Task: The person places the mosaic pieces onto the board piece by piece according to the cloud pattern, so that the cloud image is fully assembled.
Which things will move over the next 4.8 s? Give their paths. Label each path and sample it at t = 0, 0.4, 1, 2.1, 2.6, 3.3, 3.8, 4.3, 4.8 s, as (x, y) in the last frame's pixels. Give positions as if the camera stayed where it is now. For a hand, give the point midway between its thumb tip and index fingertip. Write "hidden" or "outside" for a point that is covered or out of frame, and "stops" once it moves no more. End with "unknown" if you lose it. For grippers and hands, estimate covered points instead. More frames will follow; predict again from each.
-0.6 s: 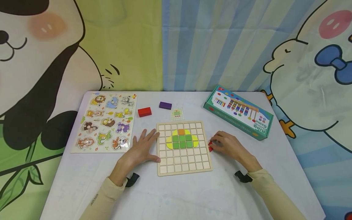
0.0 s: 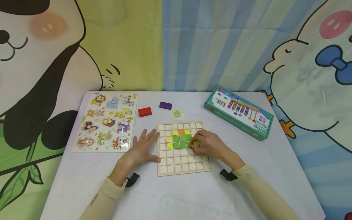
red triangle mosaic piece: (192, 144) (178, 152) stops
red triangle mosaic piece: (211, 148) (211, 148) (211, 148) hidden (211, 149) (212, 150) (208, 146) (184, 152) (184, 153)
right hand: (192, 146) (176, 154) (175, 155) (197, 146) (209, 150) (210, 153) (206, 149) (182, 154) (182, 155)

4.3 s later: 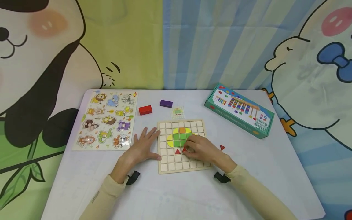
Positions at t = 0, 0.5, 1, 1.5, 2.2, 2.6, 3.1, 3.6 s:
right hand: (183, 152) (182, 153) (182, 154) (188, 150) (220, 148) (222, 150) (223, 149) (220, 147)

